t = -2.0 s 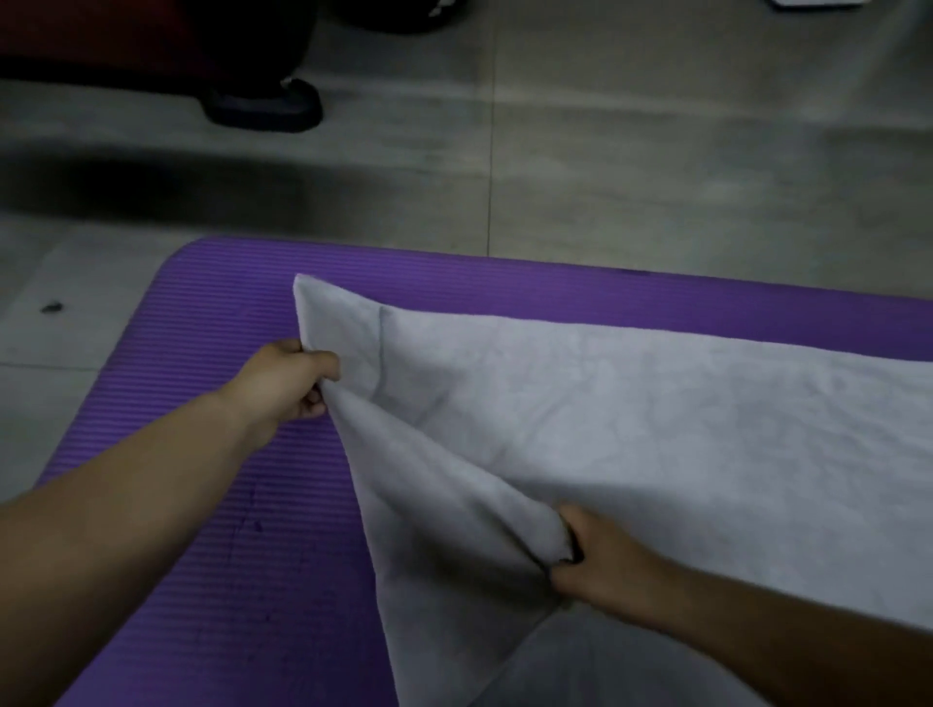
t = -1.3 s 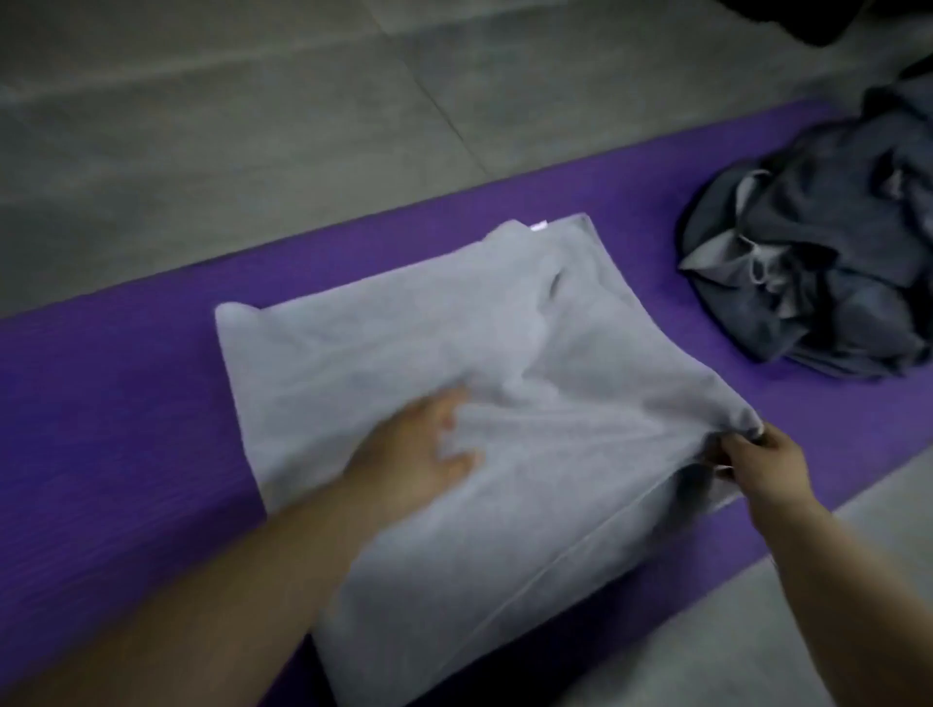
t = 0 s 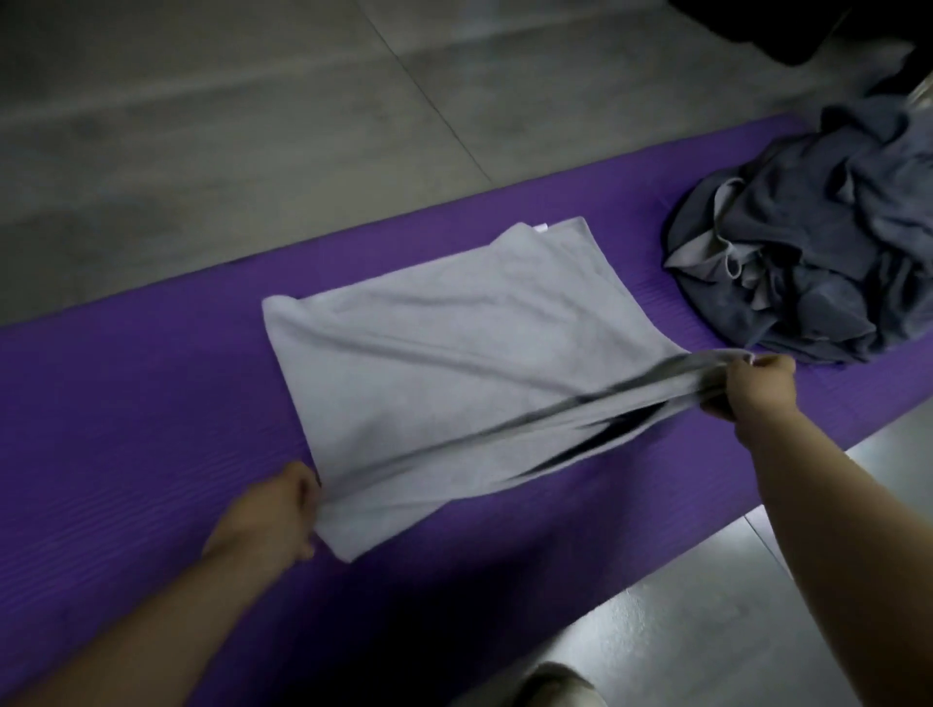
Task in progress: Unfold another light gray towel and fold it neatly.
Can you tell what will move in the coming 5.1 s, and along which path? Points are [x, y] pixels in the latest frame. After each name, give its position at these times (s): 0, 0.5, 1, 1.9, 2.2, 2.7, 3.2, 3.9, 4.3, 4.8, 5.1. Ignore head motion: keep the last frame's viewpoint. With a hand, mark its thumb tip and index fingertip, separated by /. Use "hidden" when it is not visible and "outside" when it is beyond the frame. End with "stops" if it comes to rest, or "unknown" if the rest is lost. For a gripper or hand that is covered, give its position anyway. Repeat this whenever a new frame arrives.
light gray towel: [474, 379] [59, 155] outside outside outside outside [34, 433] [239, 513] [261, 503] [219, 470] [231, 458]
left hand: [304, 475]/[315, 493] outside unknown
right hand: [735, 358]/[734, 356] outside outside [233, 16]/[213, 15] outside/[105, 26] outside [418, 383]/[421, 373] [493, 510]/[513, 476] [491, 506]/[507, 478] [447, 515]/[448, 504] [433, 526]/[415, 503]

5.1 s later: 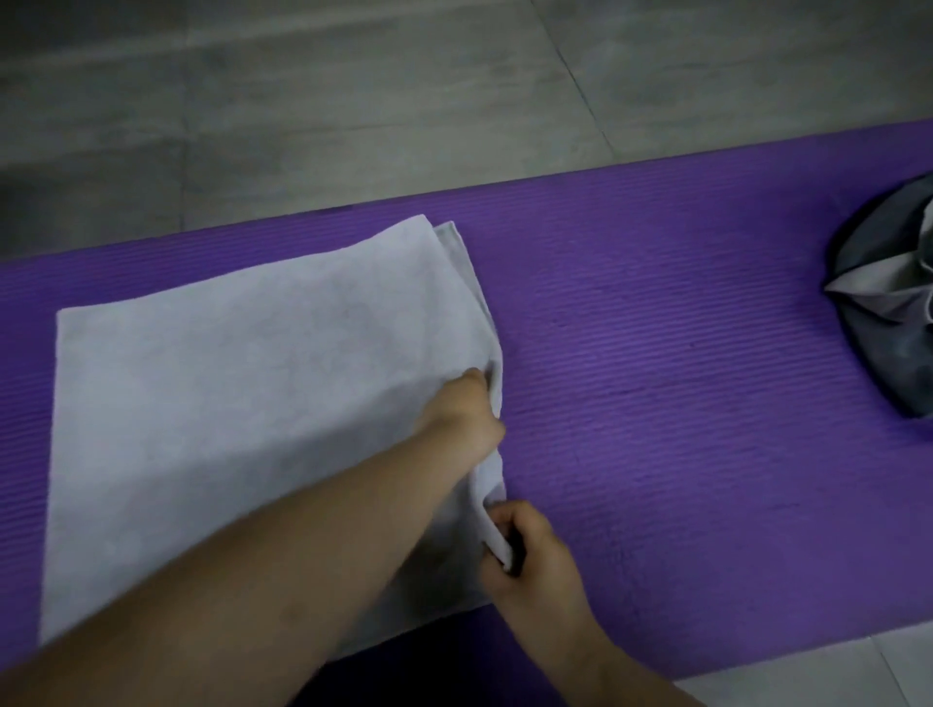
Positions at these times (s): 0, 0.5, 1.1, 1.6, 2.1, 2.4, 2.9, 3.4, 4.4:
light gray towel: [277, 423] [184, 484] [169, 490] [164, 499] [174, 490] [171, 493] [108, 519] [180, 501] [215, 495]
left hand: [492, 411]/[476, 385] [116, 522]/[127, 506] [128, 361]/[133, 333] [66, 408]/[68, 360] [50, 360]/[27, 297] [74, 391]/[41, 355] outside [167, 328]/[143, 296] [191, 378]/[179, 317]
right hand: [473, 551]/[457, 524] [119, 629]/[111, 608] outside/[96, 657] outside outside outside outside [226, 599]/[225, 593] [271, 644]/[334, 604]

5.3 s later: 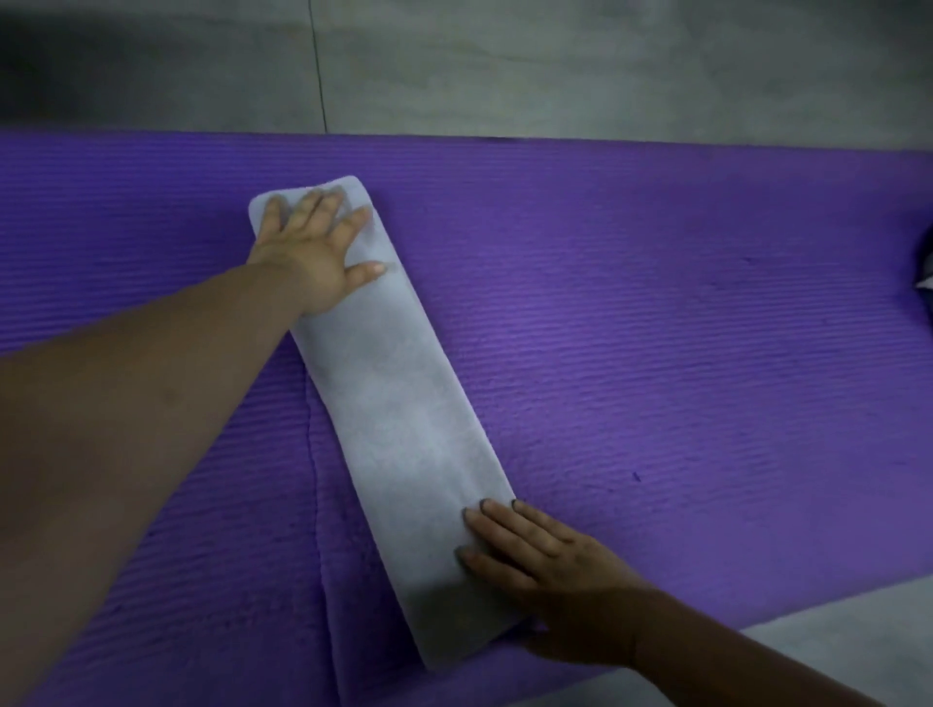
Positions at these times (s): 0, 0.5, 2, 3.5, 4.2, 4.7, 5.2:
light gray towel: [397, 415] [391, 399] [378, 346] [346, 372] [357, 472] hidden hidden
left hand: [380, 264]/[363, 205] [416, 624]/[431, 527] [356, 486]/[360, 371] [306, 360]/[229, 332] [339, 479]/[322, 431] unknown
right hand: [510, 633]/[461, 540] [499, 577]/[472, 550] [433, 366]/[423, 343] [341, 316]/[359, 327] [339, 436]/[367, 432] unknown

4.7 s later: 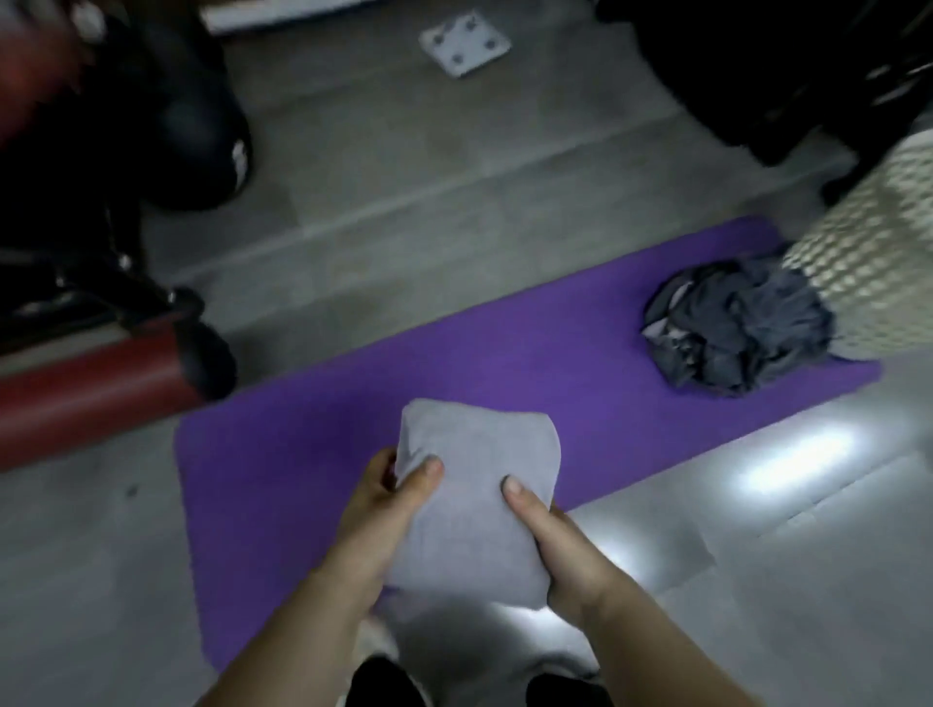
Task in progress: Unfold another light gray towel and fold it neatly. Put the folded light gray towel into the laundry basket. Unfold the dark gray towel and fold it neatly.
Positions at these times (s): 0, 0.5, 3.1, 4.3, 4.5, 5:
light gray towel: [474, 500] outside [885, 303] hidden hidden hidden
dark gray towel: [751, 321] [751, 321] [751, 321] [751, 321] [751, 321] [781, 331]
left hand: [441, 449]/[426, 451] outside outside/[928, 257] [879, 334]/[900, 330] [835, 349]/[838, 347] [801, 350]/[793, 346]
right hand: [498, 492]/[473, 474] outside [889, 263]/[891, 255] outside/[926, 245] [808, 320]/[783, 315] [779, 300]/[761, 300]

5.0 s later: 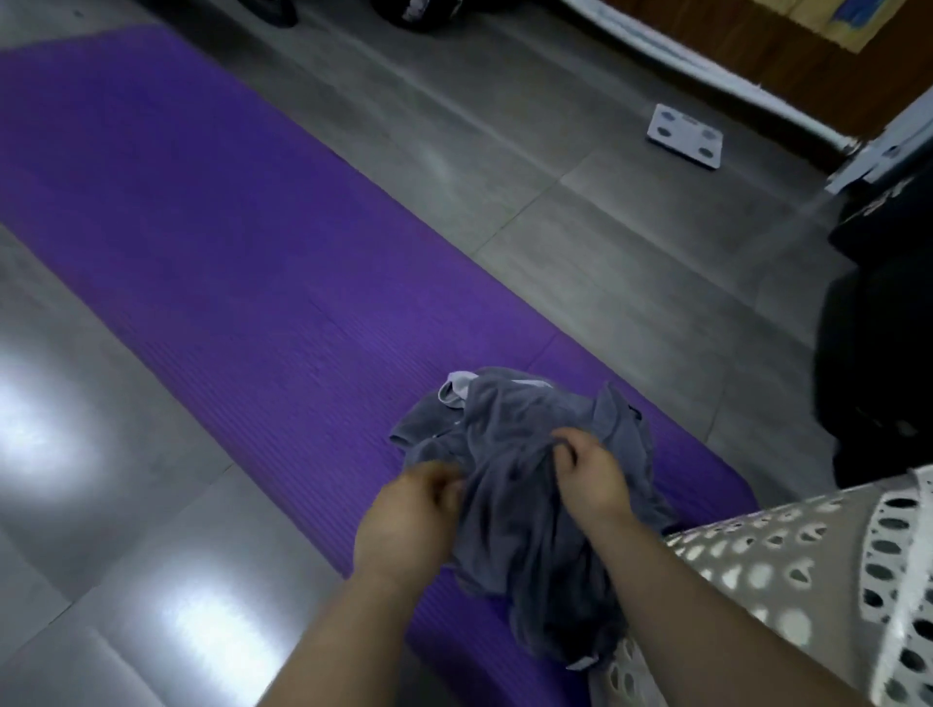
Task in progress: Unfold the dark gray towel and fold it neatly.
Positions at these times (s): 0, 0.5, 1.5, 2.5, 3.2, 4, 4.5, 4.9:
dark gray towel: [532, 510] outside hidden hidden hidden hidden hidden outside
left hand: [454, 472]/[466, 468] [869, 389]/[753, 382] unknown
right hand: [560, 436]/[550, 423] outside unknown

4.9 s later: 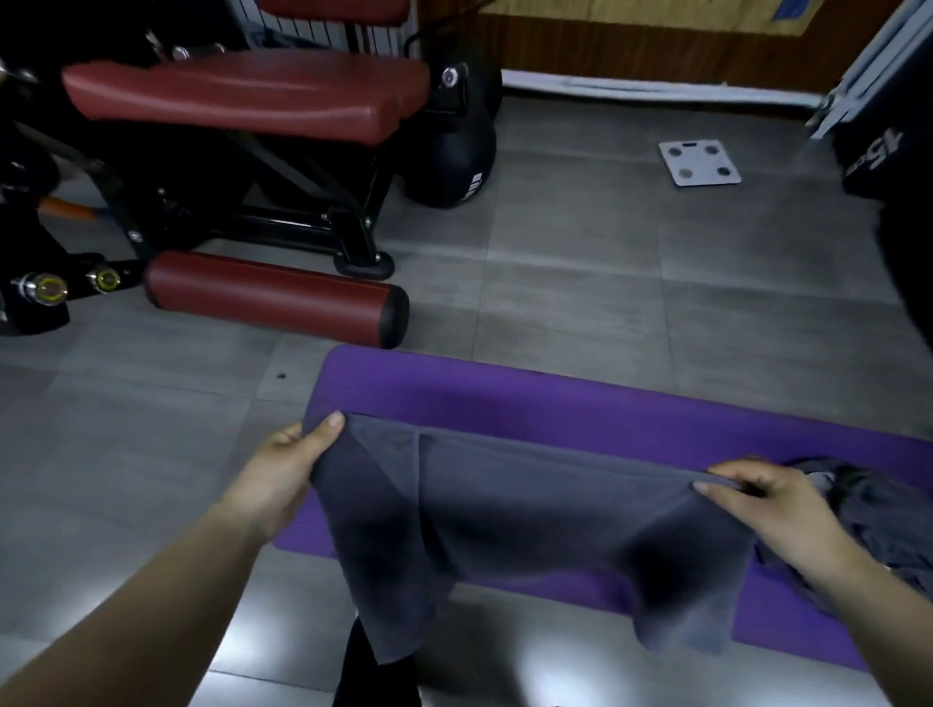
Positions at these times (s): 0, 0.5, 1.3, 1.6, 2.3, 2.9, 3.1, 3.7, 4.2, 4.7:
dark gray towel: [525, 518] [465, 461] [470, 464] [456, 464] [480, 487] [490, 484] [480, 480] [484, 481] [493, 486] [520, 478]
left hand: [342, 415]/[371, 429] [372, 387]/[372, 391] [389, 488]/[381, 496] [384, 485]/[377, 485] [458, 468]/[461, 453] [495, 475]/[497, 446] [480, 471]/[485, 441] [477, 472]/[481, 441] [490, 482]/[493, 459] [525, 500]/[531, 475]
right hand: [687, 488]/[692, 488] [512, 403]/[513, 412] [446, 472]/[452, 466] [434, 501]/[435, 483] [589, 486]/[610, 481] [552, 491]/[552, 492] [562, 493]/[570, 491] [558, 505]/[561, 512] [595, 488]/[600, 488] [643, 500]/[660, 500]

